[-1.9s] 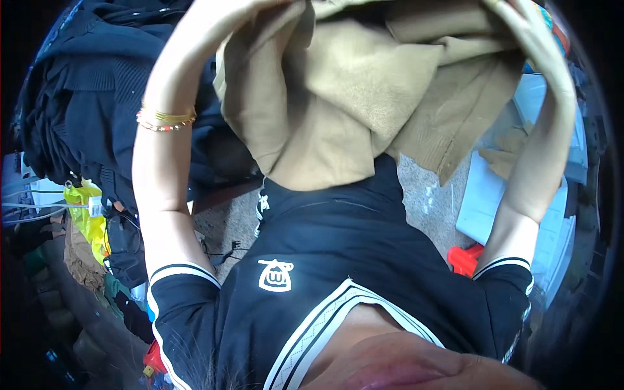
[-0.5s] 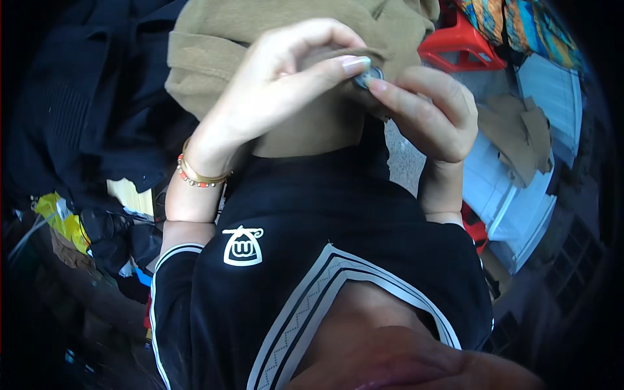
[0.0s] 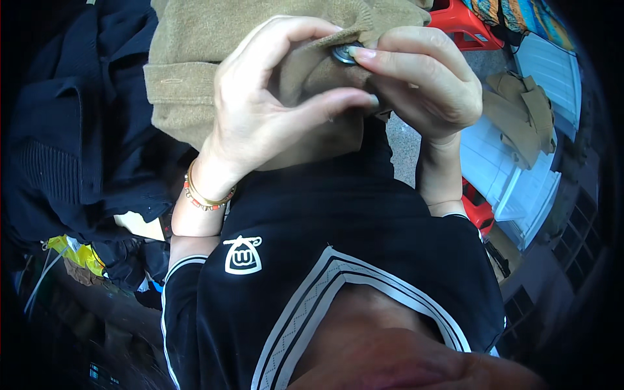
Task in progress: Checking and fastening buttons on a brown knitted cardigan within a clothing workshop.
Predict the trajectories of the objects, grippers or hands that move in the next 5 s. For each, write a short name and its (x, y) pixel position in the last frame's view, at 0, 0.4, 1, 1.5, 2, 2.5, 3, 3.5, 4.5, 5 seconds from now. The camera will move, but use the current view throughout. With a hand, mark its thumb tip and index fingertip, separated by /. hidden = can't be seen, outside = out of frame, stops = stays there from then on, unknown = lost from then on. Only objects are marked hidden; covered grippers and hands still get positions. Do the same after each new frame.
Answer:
brown knitted cardigan: (297, 68) (285, 49) (296, 36) (295, 75) (299, 74) (301, 71) (297, 83) (300, 81) (304, 79) (322, 85)
left hand: (343, 93)/(330, 32) (327, 66)/(322, 32) (319, 75)/(324, 47) (313, 76)/(318, 55) (306, 73)/(314, 62) (317, 67)/(310, 36) (300, 74)/(306, 53) (300, 76)/(308, 56) (242, 84)/(232, 73) (317, 113)/(313, 88)
right hand: (364, 65)/(362, 52) (357, 62)/(347, 45) (363, 69)/(346, 39) (356, 67)/(356, 50) (352, 66)/(358, 56) (354, 63)/(360, 48) (350, 64)/(349, 38) (358, 70)/(352, 48) (403, 61)/(413, 37) (400, 94)/(405, 77)

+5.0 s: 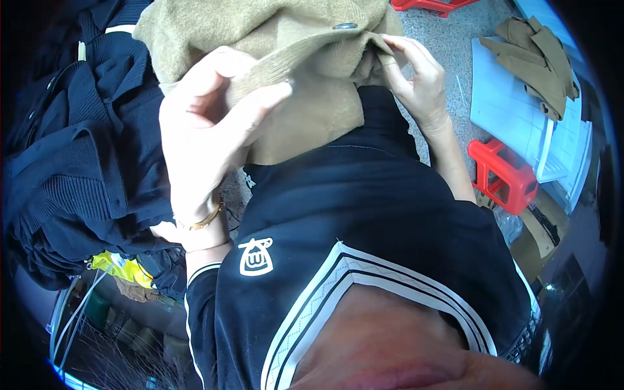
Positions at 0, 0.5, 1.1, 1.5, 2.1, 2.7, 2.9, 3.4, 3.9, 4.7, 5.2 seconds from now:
brown knitted cardigan: (293, 68) (314, 53) (251, 66) (268, 59) (256, 83) (271, 78) (271, 77) (264, 67) (277, 56) (259, 79) (254, 82)
left hand: (276, 95)/(263, 74) (300, 16)/outside (290, 49)/(295, 11) (320, 97)/(292, 22) (290, 70)/(266, 30) (278, 68)/(264, 37) (280, 70)/(269, 44) (261, 61)/(261, 44) (252, 1)/outside (189, 102)/(187, 94) (271, 105)/(260, 83)
right hand: (389, 56)/(386, 37) (466, 35)/(466, 14) (345, 69)/(321, 55) (344, 60)/(325, 52) (309, 41)/(265, 2) (312, 52)/(293, 23) (319, 46)/(303, 26) (306, 46)/(298, 33) (338, 48)/(336, 12) outside (337, 143)/(311, 135)

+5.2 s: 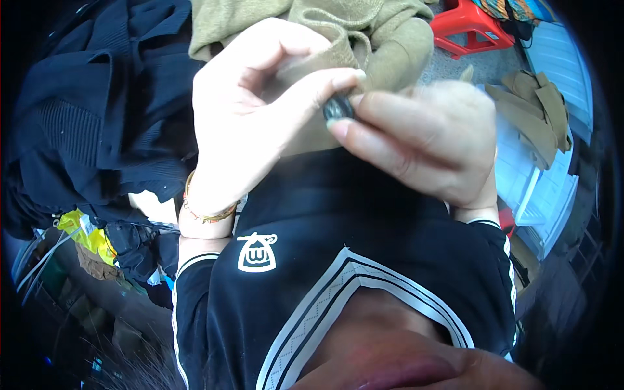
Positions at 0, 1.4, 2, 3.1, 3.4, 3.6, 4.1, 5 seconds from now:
brown knitted cardigan: (322, 54) (279, 72) (294, 59) (321, 44) (312, 50) (305, 55) (343, 63) (329, 90)
left hand: (331, 80)/(330, 55) (287, 82)/(267, 51) (288, 68)/(283, 47) (288, 36)/outside (229, 71)/(226, 61) (209, 91)/(213, 84) (338, 72)/(331, 53) (313, 55)/(328, 45)
right hand: (374, 134)/(362, 116) (315, 62)/(290, 28) (323, 48)/(318, 25) (386, 56)/(381, 24) (420, 47)/(414, 31) (422, 57)/(420, 35) (430, 155)/(426, 137) (377, 122)/(374, 104)

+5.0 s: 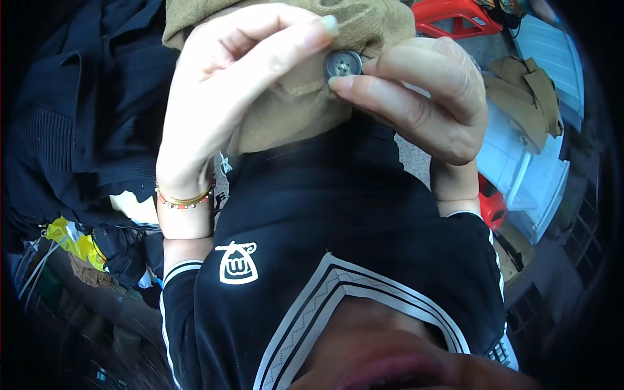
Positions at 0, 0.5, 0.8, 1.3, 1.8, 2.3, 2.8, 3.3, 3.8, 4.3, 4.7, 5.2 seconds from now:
brown knitted cardigan: (297, 68) (301, 53) (310, 46) (324, 50) (323, 53) (327, 63) (324, 61) (313, 54) (324, 76) (344, 9) (478, 76) (528, 104)
left hand: (279, 32)/(297, 22) (308, 70)/(305, 26) (307, 69)/(303, 33) (294, 64)/(290, 36) (277, 55)/(269, 26) (279, 62)/(272, 38) (275, 58)/(265, 32) (263, 48)/(259, 30) outside (434, 127)/(477, 102) outside outside
right hand: (353, 100)/(347, 79) (343, 61)/(324, 45) (356, 44)/(326, 13) (344, 56)/(322, 19) (329, 33)/(313, 8) (341, 49)/(303, 19) (327, 35)/(313, 21) (314, 50)/(302, 33) (475, 226)/(467, 235) (412, 117)/(415, 40) (591, 170)/(589, 159) (491, 105)/(487, 103)

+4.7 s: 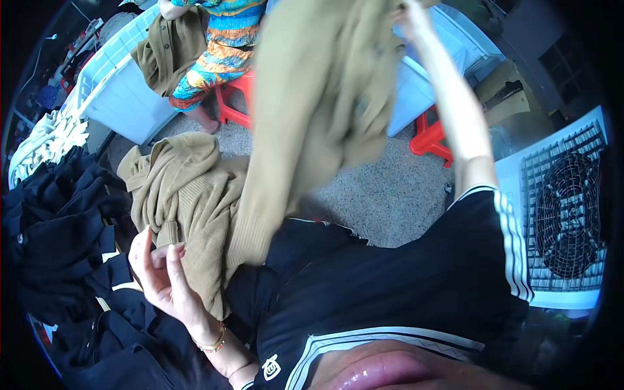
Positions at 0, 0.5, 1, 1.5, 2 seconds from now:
brown knitted cardigan: (317, 97) (356, 43) stops
brown knitted cardigan: (190, 210) (190, 210) (200, 263) (191, 308) (196, 274)
left hand: (169, 252)/(144, 231) (171, 268)/(151, 259) (179, 297)/(178, 300) (188, 359)/(178, 353) (313, 365)/(315, 362)
right hand: outside (345, 95)/(342, 98) (218, 194)/(199, 175) (238, 206)/(232, 207) (220, 219)/(217, 214)

